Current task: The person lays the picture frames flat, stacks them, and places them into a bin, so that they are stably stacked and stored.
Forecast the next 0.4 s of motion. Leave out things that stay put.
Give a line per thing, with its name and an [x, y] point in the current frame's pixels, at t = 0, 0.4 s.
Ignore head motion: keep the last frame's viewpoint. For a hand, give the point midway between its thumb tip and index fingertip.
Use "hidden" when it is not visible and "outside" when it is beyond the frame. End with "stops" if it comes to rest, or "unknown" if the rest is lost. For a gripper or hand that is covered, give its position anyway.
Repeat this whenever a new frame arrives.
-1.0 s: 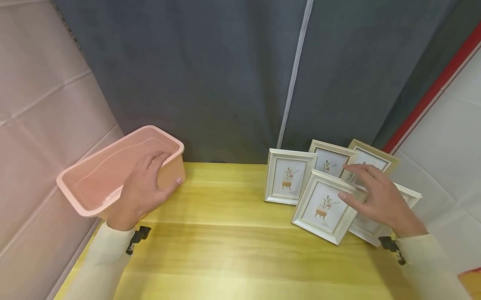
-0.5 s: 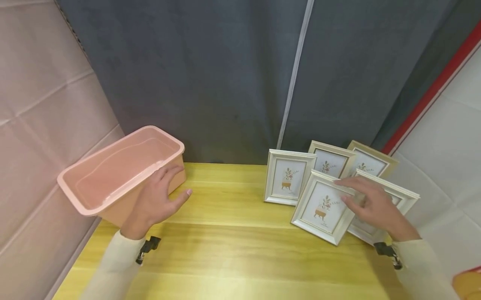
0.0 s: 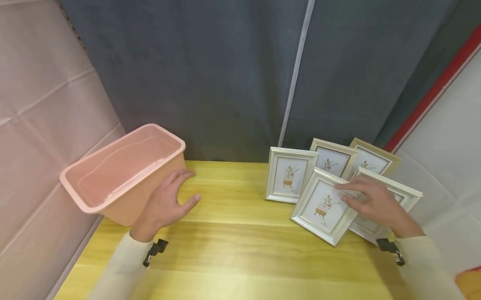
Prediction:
left hand: [195, 185] [211, 191]

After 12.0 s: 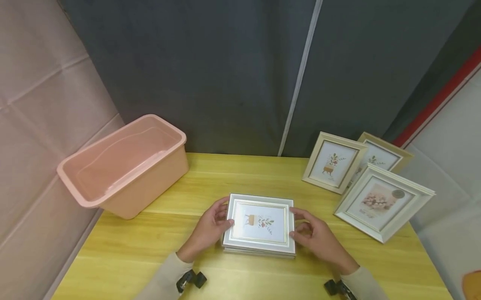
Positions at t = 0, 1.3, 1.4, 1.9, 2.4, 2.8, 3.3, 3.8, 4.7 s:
right hand: [289, 223] [288, 225] [288, 224] [301, 211] [322, 200] [338, 192] [373, 183] [396, 181] [394, 193]

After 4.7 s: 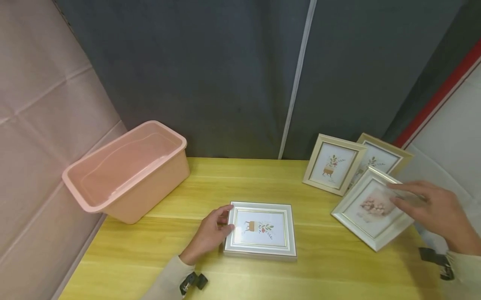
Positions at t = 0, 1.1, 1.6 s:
white picture frame with pink flower photo: [375, 208] [355, 201] [332, 203]
right hand: [394, 194] [381, 190] [359, 193]

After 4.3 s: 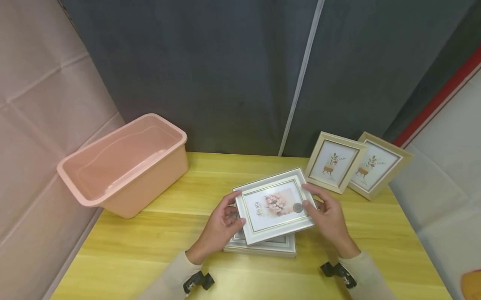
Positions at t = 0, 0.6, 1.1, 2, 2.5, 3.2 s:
white picture frame with pink flower photo: [275, 206] [266, 215] [261, 222] stops
left hand: [242, 207] [232, 205] [231, 209] [231, 210] stops
right hand: [305, 195] [299, 209] [292, 216] [290, 219] [297, 207] [319, 174]

